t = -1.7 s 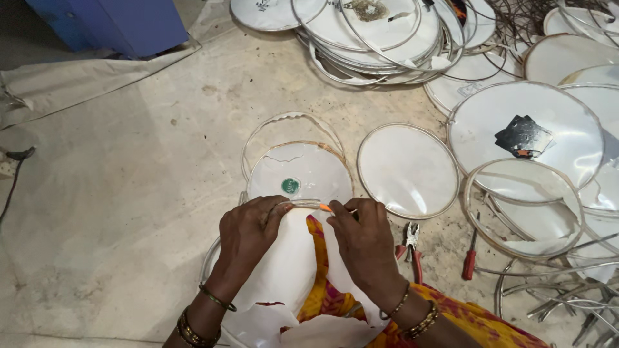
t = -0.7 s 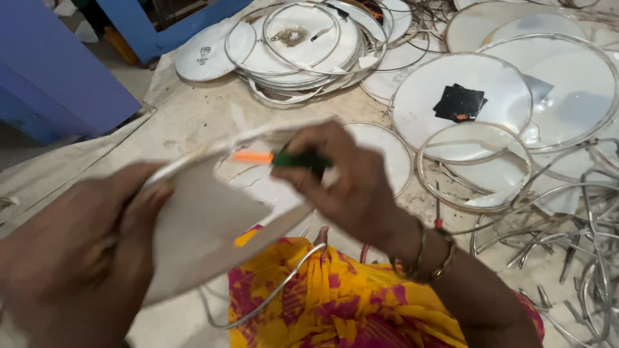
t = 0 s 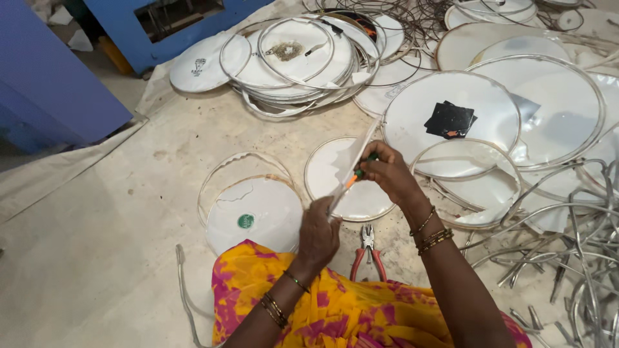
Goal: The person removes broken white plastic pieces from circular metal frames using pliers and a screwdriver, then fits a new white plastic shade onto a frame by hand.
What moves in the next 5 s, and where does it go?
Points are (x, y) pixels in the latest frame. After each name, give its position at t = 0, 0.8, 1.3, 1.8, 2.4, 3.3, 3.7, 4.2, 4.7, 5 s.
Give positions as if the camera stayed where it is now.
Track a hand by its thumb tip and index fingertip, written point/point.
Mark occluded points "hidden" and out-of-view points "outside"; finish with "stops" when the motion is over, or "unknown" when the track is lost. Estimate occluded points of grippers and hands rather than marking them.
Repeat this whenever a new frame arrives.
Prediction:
round metal frame with torn white plastic: (350, 176) (350, 209) (356, 208) (353, 209) (324, 210) (336, 169) stops
green and orange screwdriver: (357, 175) (358, 217) (377, 212) (374, 223) (395, 232) (415, 241) stops
red-handled pliers: (368, 251) (368, 251) (368, 251) (368, 251) (368, 251) (363, 253) (372, 241) (395, 241) (369, 261) (366, 254)
left hand: (337, 218)/(332, 200) (383, 162)/(360, 141) (368, 158)/(352, 140) (356, 154)/(341, 134) (311, 169)/(306, 161) (337, 148)/(329, 137) stops
right hand: (364, 166)/(365, 159) (361, 211)/(361, 189) (377, 200)/(375, 189) (368, 222)/(369, 214) (401, 238)/(403, 227) (365, 260)/(381, 260) (375, 249)/(376, 257) (400, 265)/(394, 259) (383, 275)/(368, 279) (375, 270)/(350, 264)

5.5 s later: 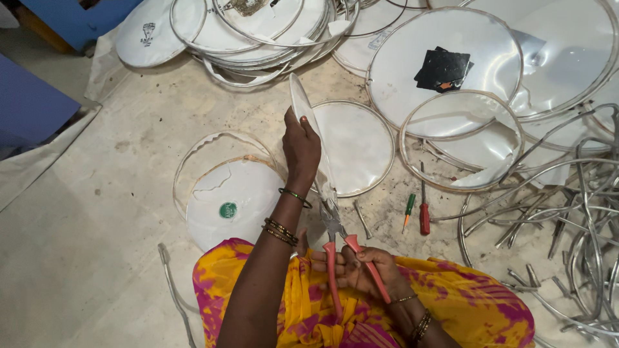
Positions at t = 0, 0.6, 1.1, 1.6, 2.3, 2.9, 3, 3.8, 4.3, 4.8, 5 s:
round metal frame with torn white plastic: (316, 147) (316, 147) (317, 142) (319, 143) (317, 143) (318, 144) (322, 143) (333, 126) (308, 130) (309, 136) (307, 141)
red-handled pliers: (342, 247) (342, 246) (342, 243) (344, 247) (342, 246) (343, 244) (342, 243) (368, 225) (341, 246) (334, 250) (334, 254)
left hand: (303, 119)/(292, 106) (303, 120)/(292, 107) (305, 123)/(293, 111) (307, 122)/(295, 109) (304, 122)/(293, 110) (306, 121)/(294, 108) (314, 120)/(294, 105) (329, 89)/(313, 67) (300, 132)/(295, 121) (295, 131)/(290, 122) (293, 128)/(296, 127)
right hand: (359, 253)/(358, 265) (361, 253)/(359, 267) (358, 252)/(336, 253) (349, 245)/(335, 253) (350, 242)/(335, 253) (352, 238)/(339, 254) (350, 242)/(326, 242) (366, 238)/(346, 230) (338, 257)/(326, 251) (337, 275)/(335, 267) (337, 282)/(336, 269)

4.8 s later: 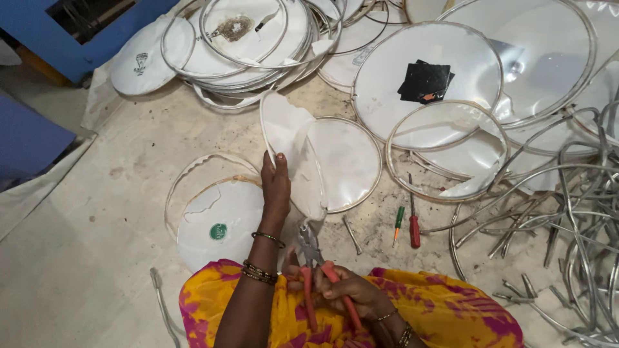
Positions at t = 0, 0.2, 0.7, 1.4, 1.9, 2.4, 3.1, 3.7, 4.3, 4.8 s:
round metal frame with torn white plastic: (295, 157) (293, 161) (294, 161) (310, 155) (307, 146) (298, 152) (318, 152) (283, 145) (283, 156) (290, 161)
red-handled pliers: (318, 269) (321, 273) (321, 268) (334, 252) (348, 257) (330, 272) (333, 260) (344, 261) (337, 261) (305, 312)
curved metal rim strip: hidden hidden hidden hidden hidden hidden hidden (324, 210) (353, 200) (364, 192)
left hand: (280, 152)/(277, 143) (278, 149)/(283, 148) (281, 151)/(284, 147) (306, 138)/(297, 127) (297, 94)/(286, 94) (295, 167)/(286, 151) (313, 151)/(309, 135) (250, 146)/(238, 143) (269, 128)/(260, 123) (279, 125)/(265, 116)
right hand: (326, 294)/(324, 285) (329, 301)/(327, 288) (328, 291)/(328, 283) (335, 262)/(315, 248) (353, 274)/(329, 258) (331, 288)/(319, 269) (333, 260)/(318, 253) (338, 267)/(330, 249) (331, 272)/(340, 263) (308, 327)/(316, 315)

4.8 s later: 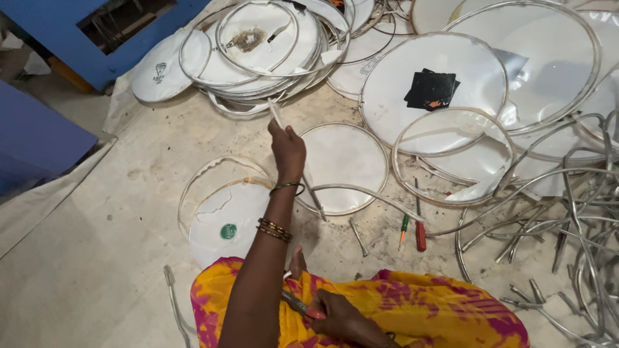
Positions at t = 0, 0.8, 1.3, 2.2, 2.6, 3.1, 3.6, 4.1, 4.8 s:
red-handled pliers: (309, 310) (335, 253) (351, 250) (344, 271) stops
curved metal rim strip: (369, 193) (371, 198) (371, 196) (350, 185) (343, 199) (340, 223) (342, 214) (374, 226) hidden
left hand: (289, 128)/(276, 119) (292, 130)/(279, 119) (290, 132)/(276, 121) (291, 128)/(276, 117) (279, 131)/(265, 123) (279, 126)/(259, 120) (286, 121)/(260, 116) (287, 123)/(262, 113) (292, 127)/(267, 116)
right hand: (313, 323)/(320, 312) (344, 255)/(322, 253) (343, 253)/(342, 256) (353, 193)/(349, 177) (346, 206)/(343, 198) (341, 224)/(333, 220) (340, 228)/(342, 219) (375, 222)/(371, 215) (582, 227)/(601, 205)

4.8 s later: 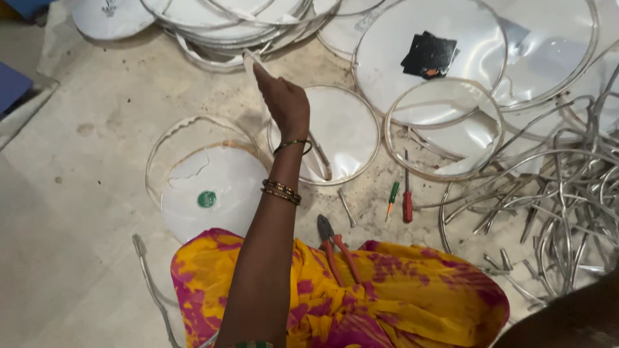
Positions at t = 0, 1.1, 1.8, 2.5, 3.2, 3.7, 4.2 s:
round metal frame with torn white plastic: (290, 118) (290, 118) (298, 125) (324, 140) (318, 167) (258, 320) (249, 330)
green and orange screwdriver: (392, 200) hidden (416, 142) (363, 171) (428, 188) (404, 207) (335, 253)
left hand: (283, 80)/(253, 64) (281, 82)/(251, 63) (314, 79)/(281, 86) (293, 123)/(283, 116) (288, 136)/(250, 73) (208, 237)/(210, 220) (198, 268)/(195, 253)
right hand: (569, 200)/(588, 180) (391, 190)/(395, 183) (428, 142)/(428, 149) (353, 175)/(346, 160) (406, 195)/(400, 174) (393, 211)/(387, 181) (334, 267)/(333, 242)

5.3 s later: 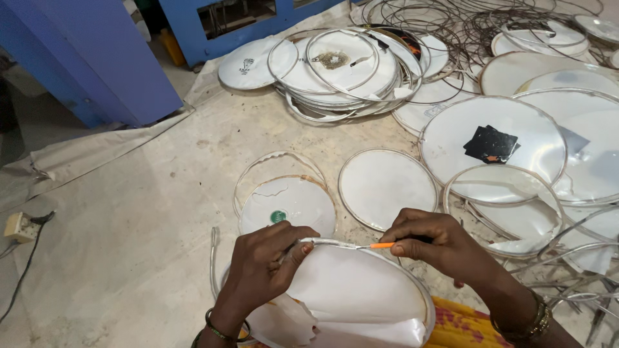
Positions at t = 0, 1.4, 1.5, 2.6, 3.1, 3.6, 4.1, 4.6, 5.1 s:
round metal frame with torn white plastic: (334, 300) (326, 284) (325, 284) (323, 287) (328, 288) (317, 279) (310, 277) (313, 287) (326, 295)
green and orange screwdriver: (395, 245) (380, 221) (378, 221) (369, 231) (362, 224) (354, 216) (338, 231) (357, 212) hidden
left hand: (311, 243)/(313, 236) (314, 247)/(313, 206) (312, 247)/(312, 206) (316, 249)/(306, 196) (309, 253)/(297, 196) (303, 236)/(291, 192) (299, 231)/(288, 200) (291, 242)/(285, 234) (297, 253)/(296, 246)
right hand: (391, 249)/(379, 244) (377, 226)/(365, 220) (375, 225)/(362, 222) (372, 229)/(376, 246) (350, 246)/(352, 253) (355, 222)/(363, 220) (327, 231)/(337, 225) (354, 224)/(349, 215) (335, 234)/(338, 251)

